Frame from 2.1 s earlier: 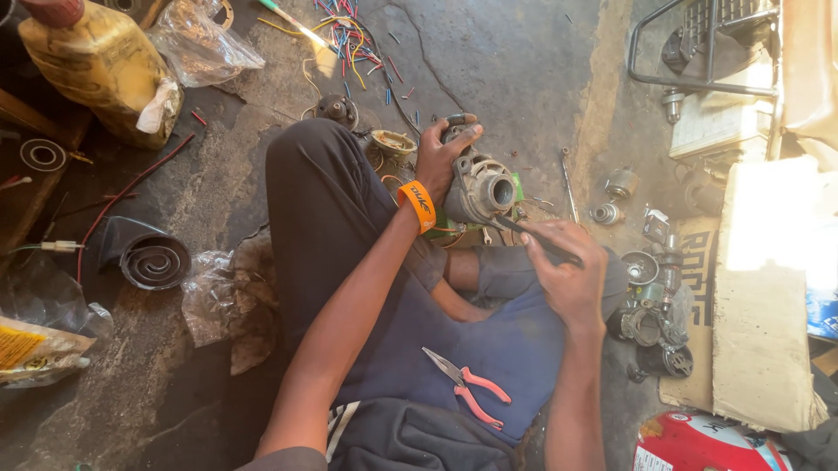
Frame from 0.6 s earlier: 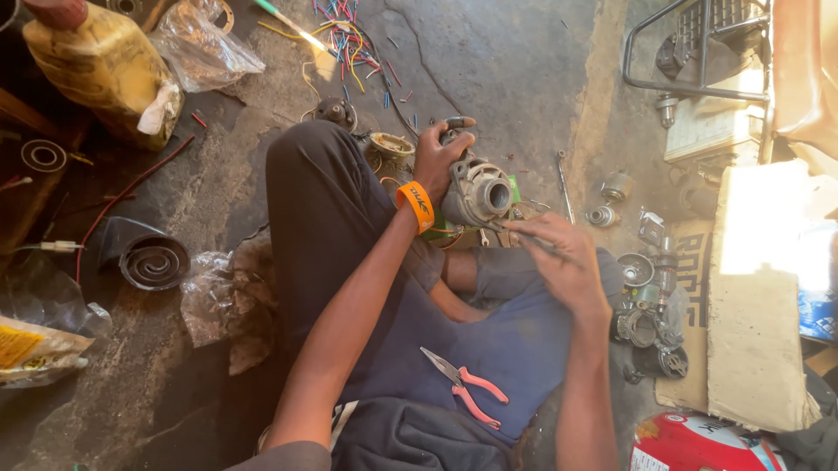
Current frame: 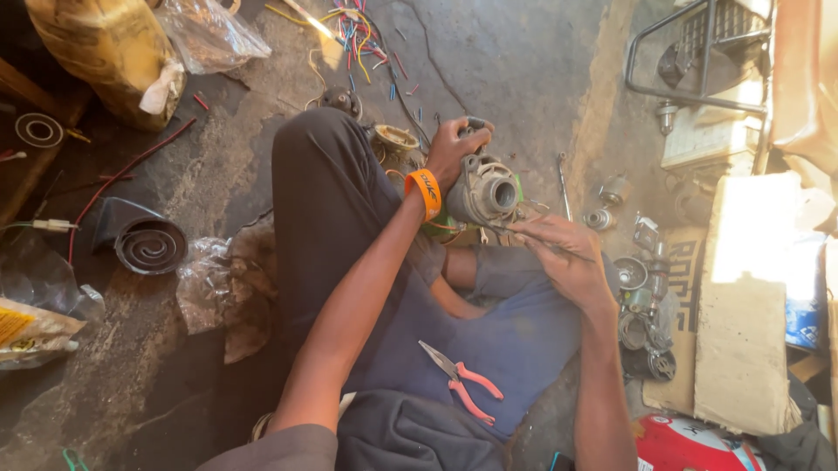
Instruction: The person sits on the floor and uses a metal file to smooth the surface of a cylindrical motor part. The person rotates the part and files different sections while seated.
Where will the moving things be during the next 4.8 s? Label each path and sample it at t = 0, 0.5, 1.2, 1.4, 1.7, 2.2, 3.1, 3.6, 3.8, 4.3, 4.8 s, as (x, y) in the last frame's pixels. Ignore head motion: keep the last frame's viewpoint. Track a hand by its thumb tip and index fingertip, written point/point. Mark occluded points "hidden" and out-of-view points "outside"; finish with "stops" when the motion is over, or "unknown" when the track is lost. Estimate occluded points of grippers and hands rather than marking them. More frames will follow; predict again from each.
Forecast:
flat blue-gray metal file: (543, 241) (538, 244) (545, 245) (549, 246) (545, 250) (549, 248) (542, 239) (551, 237) (540, 241) (537, 237) (564, 253)
left hand: (485, 137)/(489, 136) (490, 138)/(486, 145) (488, 136)/(482, 145) (485, 134)/(477, 144) (485, 137)/(475, 146) (483, 136)/(477, 146) (488, 141)/(482, 152) (490, 142)/(480, 152) (493, 144)/(477, 155) (489, 137)/(479, 149) (487, 134)/(484, 134)
right hand: (524, 240)/(515, 223) (522, 237)/(513, 221) (526, 240)/(519, 223) (528, 239)/(519, 221) (524, 241)/(518, 226) (526, 236)/(522, 221) (514, 232)/(511, 222) (519, 234)/(516, 223) (516, 236)/(511, 223) (517, 232)/(516, 220) (548, 243)/(544, 239)

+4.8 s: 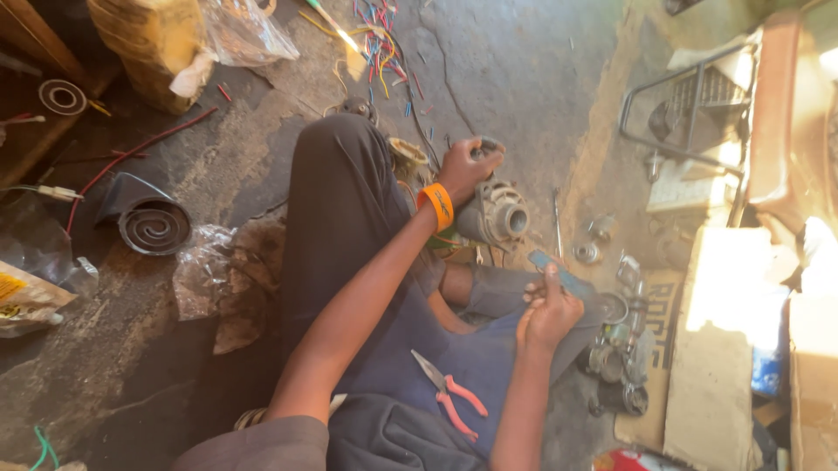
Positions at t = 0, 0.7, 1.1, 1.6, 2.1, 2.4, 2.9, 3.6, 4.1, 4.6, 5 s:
gray cylindrical metal motor housing: (494, 212) (544, 230) (539, 220) (518, 177) (485, 192) (488, 195) (488, 195) (479, 191) (476, 172) (490, 183) (475, 172)
flat blue-gray metal file: (562, 275) (517, 289) (514, 292) (510, 286) (532, 289) (566, 264) (536, 269) (517, 278) (522, 282) (506, 274) (522, 262)
left hand: (499, 152)/(496, 152) (558, 231)/(581, 217) (556, 220)/(582, 206) (533, 165)/(547, 149) (474, 136)/(485, 127) (477, 139)/(488, 130) (478, 139)/(489, 135) (466, 138)/(459, 154) (454, 126)/(437, 157) (474, 138)/(440, 170) (456, 136)/(431, 163)
right hand: (547, 263)/(543, 259) (501, 280)/(498, 276) (498, 284)/(492, 279) (492, 282)/(486, 276) (518, 278)/(514, 272) (544, 248)/(549, 239) (523, 242)/(525, 233) (508, 265)/(506, 253) (523, 260)/(506, 272) (521, 258)/(507, 244) (533, 267)/(527, 242)

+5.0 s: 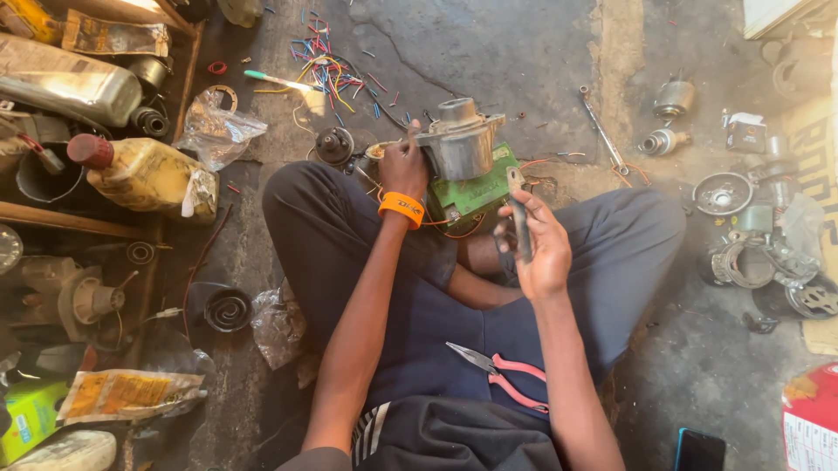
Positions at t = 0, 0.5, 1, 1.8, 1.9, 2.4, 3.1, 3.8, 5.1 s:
gray cylindrical metal motor housing: (458, 141) (472, 157) (477, 167) (480, 160) (481, 159) (484, 144) stops
flat blue-gray metal file: (520, 216) (541, 217) (541, 225) (545, 222) (548, 227) (531, 216) (536, 218) (536, 220) (538, 203)
left hand: (414, 122)/(416, 155) (427, 127)/(419, 151) (430, 138)/(438, 134) (463, 123)/(442, 135) (468, 125)/(441, 133) (475, 133)/(448, 124) (480, 137)/(447, 123) (478, 138)/(447, 128) (481, 139)/(450, 135)
right hand: (532, 217)/(518, 193) (537, 209)/(528, 203) (530, 213)/(518, 194) (531, 212)/(526, 193) (527, 213)/(524, 195) (513, 195)/(515, 178) (517, 186)/(518, 174) (510, 190)/(511, 176) (516, 181)/(514, 168)

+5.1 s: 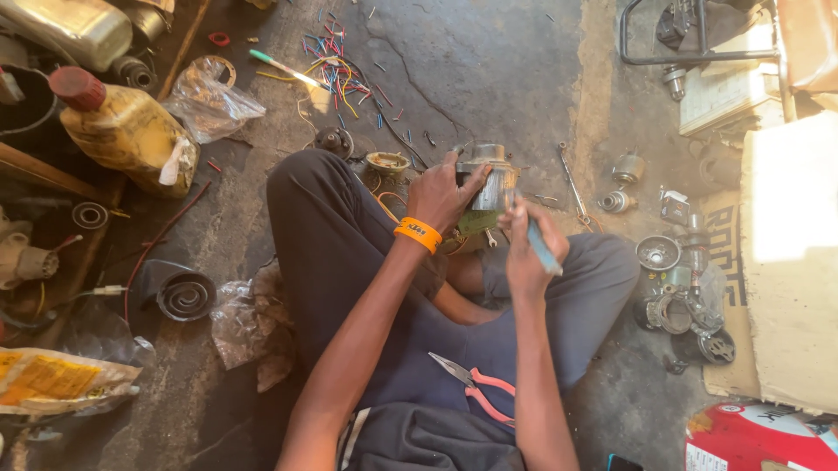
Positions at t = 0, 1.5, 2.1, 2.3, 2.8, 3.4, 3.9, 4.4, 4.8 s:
flat blue-gray metal file: (534, 235) (530, 256) (529, 255) (533, 236) (536, 255) (537, 238) (535, 247) (538, 237) (540, 233)
right hand: (518, 212)/(516, 201) (511, 234)/(518, 223) (508, 225)/(512, 212) (513, 215)/(516, 203) (514, 225)/(518, 214) (513, 218)/(517, 205) (513, 213)/(518, 202) stops

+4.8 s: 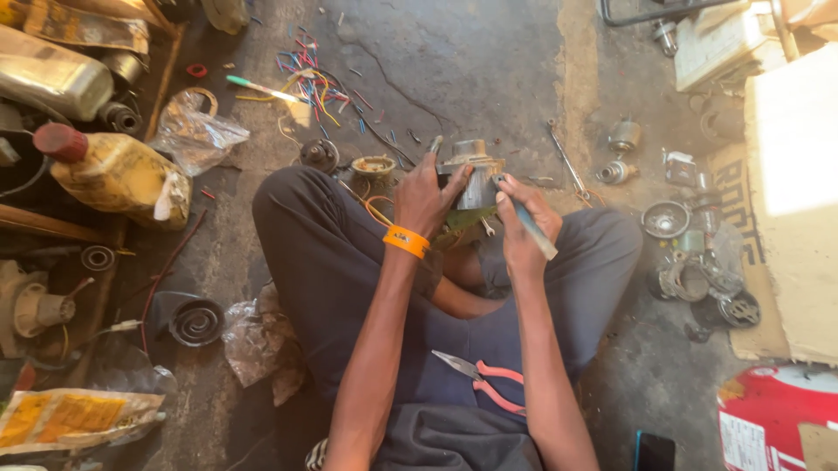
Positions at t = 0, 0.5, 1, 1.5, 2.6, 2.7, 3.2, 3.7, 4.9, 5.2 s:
flat blue-gray metal file: (525, 218) (511, 232) (515, 243) (516, 221) (512, 224) (510, 220) (505, 243) (509, 225) (516, 233) (515, 228)
left hand: (469, 165)/(435, 143) (467, 160)/(439, 145) (470, 162)/(444, 152) (471, 163)/(441, 152) (472, 163)/(444, 152) (470, 160)/(444, 148) (468, 160)/(444, 150) (471, 162)/(444, 151) (472, 161)/(443, 157) (471, 157)/(444, 169)
right hand: (501, 201)/(504, 189) (486, 208)/(492, 194) (492, 212)/(497, 198) (493, 203)/(498, 188) (489, 203)/(493, 187) (488, 204)/(492, 188) (482, 210)/(486, 193) (486, 208)/(490, 192) stops

